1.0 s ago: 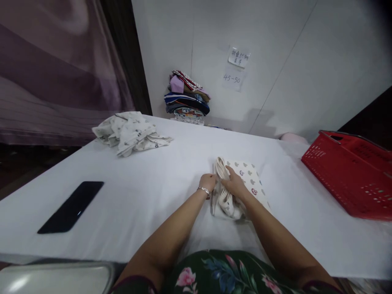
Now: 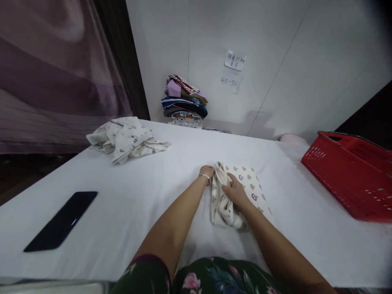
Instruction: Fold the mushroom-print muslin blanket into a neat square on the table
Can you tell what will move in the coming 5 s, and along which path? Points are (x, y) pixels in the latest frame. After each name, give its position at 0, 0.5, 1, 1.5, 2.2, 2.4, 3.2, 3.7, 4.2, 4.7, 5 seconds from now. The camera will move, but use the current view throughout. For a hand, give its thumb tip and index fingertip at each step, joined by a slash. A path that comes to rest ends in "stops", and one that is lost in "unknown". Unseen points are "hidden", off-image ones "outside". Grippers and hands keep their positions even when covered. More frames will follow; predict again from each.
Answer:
mushroom-print muslin blanket: (243, 189) (243, 189) (243, 193) (239, 195) stops
left hand: (216, 168)/(214, 169) (214, 168)/(213, 170) (213, 162)/(212, 167) (214, 166)/(209, 163) (230, 181)/(224, 169) (230, 181)/(224, 169) (219, 197)/(210, 183) (228, 228)/(230, 206) (221, 220)/(223, 209) (218, 224)/(221, 210) (223, 224)/(223, 210)
right hand: (225, 187)/(227, 174) (224, 186)/(226, 174) (215, 188)/(216, 181) (203, 219)/(206, 197) (221, 221)/(217, 202) (244, 196)/(245, 184) (267, 199)/(265, 195) (266, 201)/(264, 194) (267, 225)/(270, 206) (269, 225)/(268, 207) (264, 225)/(266, 202)

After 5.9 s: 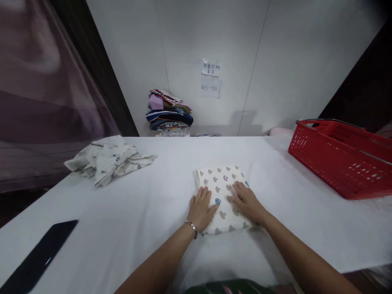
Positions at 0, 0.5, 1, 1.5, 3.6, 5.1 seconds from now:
left hand: (215, 204)/(212, 191) (204, 169)/(200, 172) (208, 173)/(202, 165) (209, 176)/(210, 170) (200, 196)/(197, 198) (202, 204)/(198, 212)
right hand: (233, 196)/(233, 184) (233, 167)/(237, 166) (235, 169)/(234, 159) (237, 171)/(234, 158) (246, 190)/(251, 180) (206, 203)/(208, 209)

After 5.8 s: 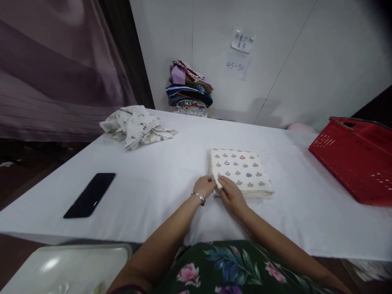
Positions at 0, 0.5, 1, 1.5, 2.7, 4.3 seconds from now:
mushroom-print muslin blanket: (241, 172) (240, 171) (234, 168) (238, 170) (238, 169) (232, 173)
left hand: (214, 183)/(214, 186) (211, 180)/(212, 186) (221, 173)/(218, 165) (228, 175)/(222, 163) (238, 174)/(231, 162) unknown
right hand: (222, 189)/(217, 179) (219, 191)/(213, 180) (240, 174)/(238, 164) (267, 167)/(264, 164) (262, 176)/(264, 169) (250, 151)/(253, 148)

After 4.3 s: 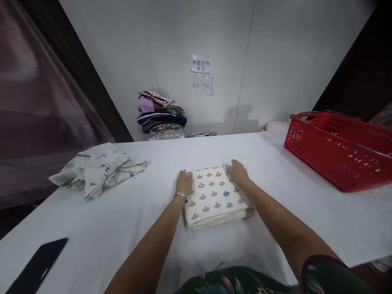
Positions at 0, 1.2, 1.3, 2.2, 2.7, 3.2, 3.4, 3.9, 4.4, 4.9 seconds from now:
mushroom-print muslin blanket: (214, 195) (216, 194) (216, 194) (211, 197) (211, 198) (212, 197) (213, 196) (235, 216) (227, 215) (225, 213)
right hand: (227, 167)/(230, 162) (247, 196)/(247, 190) (247, 199)/(248, 190) (251, 222)/(245, 202) (250, 225)/(240, 208) (247, 220)/(239, 207) (248, 217)/(241, 202) (246, 163)/(245, 168) (233, 174)/(234, 177) (237, 171)/(236, 168)

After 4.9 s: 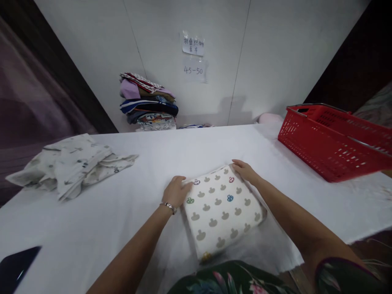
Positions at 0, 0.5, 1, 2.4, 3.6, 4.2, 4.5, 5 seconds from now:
left hand: (191, 183)/(186, 179) (198, 182)/(199, 182) (198, 185)/(202, 186) (197, 178)/(196, 182) (196, 177)/(196, 181) (208, 188)/(205, 177) (186, 186)/(182, 179) (193, 196)/(192, 202)
right hand: (233, 165)/(231, 162) (227, 172)/(224, 171) (225, 170)/(222, 171) (223, 168)/(221, 168) (211, 178)/(207, 171) (210, 189)/(207, 176) (252, 178)/(249, 176) (249, 190)/(245, 198)

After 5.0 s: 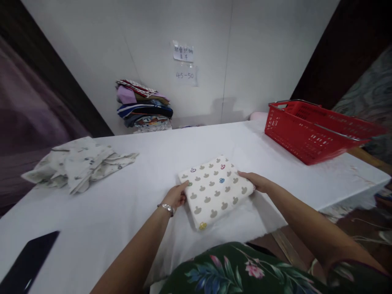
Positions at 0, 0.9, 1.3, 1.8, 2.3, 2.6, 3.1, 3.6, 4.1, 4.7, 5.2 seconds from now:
mushroom-print muslin blanket: (216, 189) (201, 172) (200, 172) (199, 173) (198, 172) (199, 173) stops
left hand: (190, 181)/(189, 187) (167, 168)/(171, 174) (182, 192)/(178, 193) (187, 200)/(182, 205) (188, 200)/(183, 207) (177, 185)/(180, 185) (175, 179)/(178, 177) (172, 181)/(176, 177) (174, 175)/(175, 176) (172, 170)/(173, 175) (170, 172)/(172, 174)
right hand: (237, 173)/(235, 180) (219, 162)/(220, 163) (222, 167)/(225, 164) (222, 170)/(226, 165) (192, 184)/(191, 173) (185, 177)/(185, 168) (180, 176)/(181, 168) (176, 177)/(175, 168) (177, 176)/(174, 168) (176, 173)/(175, 168) (174, 176)/(175, 169)

